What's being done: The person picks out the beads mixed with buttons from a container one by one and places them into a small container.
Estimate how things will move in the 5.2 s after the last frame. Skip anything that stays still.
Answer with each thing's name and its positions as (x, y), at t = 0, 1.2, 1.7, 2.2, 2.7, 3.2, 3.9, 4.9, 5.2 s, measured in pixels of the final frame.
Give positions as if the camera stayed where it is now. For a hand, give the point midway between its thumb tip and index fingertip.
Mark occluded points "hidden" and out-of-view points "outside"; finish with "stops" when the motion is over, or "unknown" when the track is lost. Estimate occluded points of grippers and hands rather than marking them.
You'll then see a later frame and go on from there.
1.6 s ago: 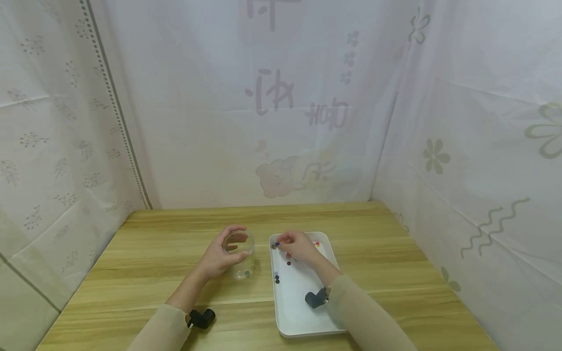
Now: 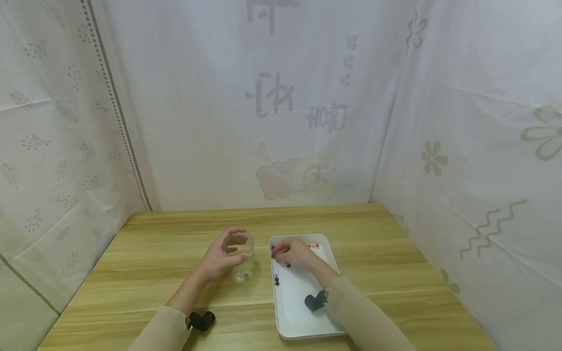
amber-brown bead: (273, 255) (275, 242) (277, 236) (277, 234) (266, 228) (252, 231) hidden hidden hidden
right hand: (284, 258) (285, 247) (287, 239) (286, 236) (275, 231) (262, 234) (250, 243) (252, 241) (265, 234)

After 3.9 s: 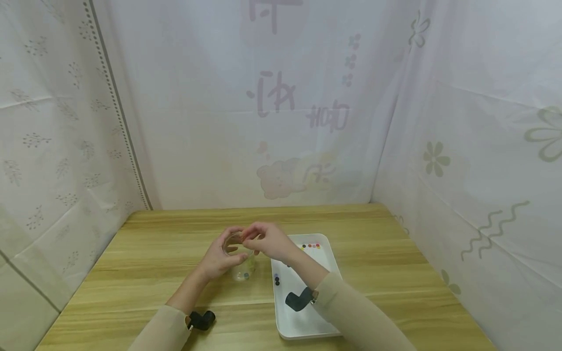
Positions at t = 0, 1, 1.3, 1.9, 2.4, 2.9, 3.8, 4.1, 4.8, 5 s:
right hand: (251, 242) (253, 241) (266, 234) (289, 233) (293, 235) (290, 237) (284, 251) stops

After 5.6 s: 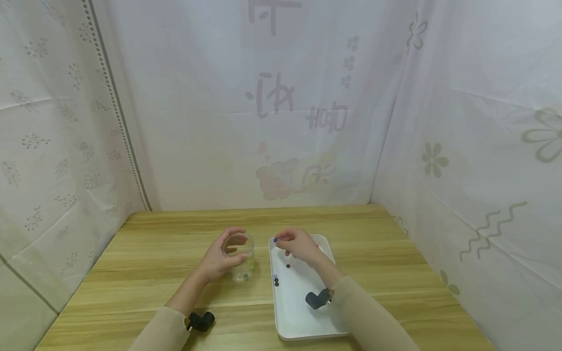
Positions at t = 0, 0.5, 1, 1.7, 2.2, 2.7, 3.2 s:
blue bead: (276, 240) (275, 236) (274, 232) (261, 227) (249, 229) (243, 232) (235, 236)
right hand: (285, 243) (284, 239) (283, 235) (270, 230) (259, 232) (252, 234) (245, 239)

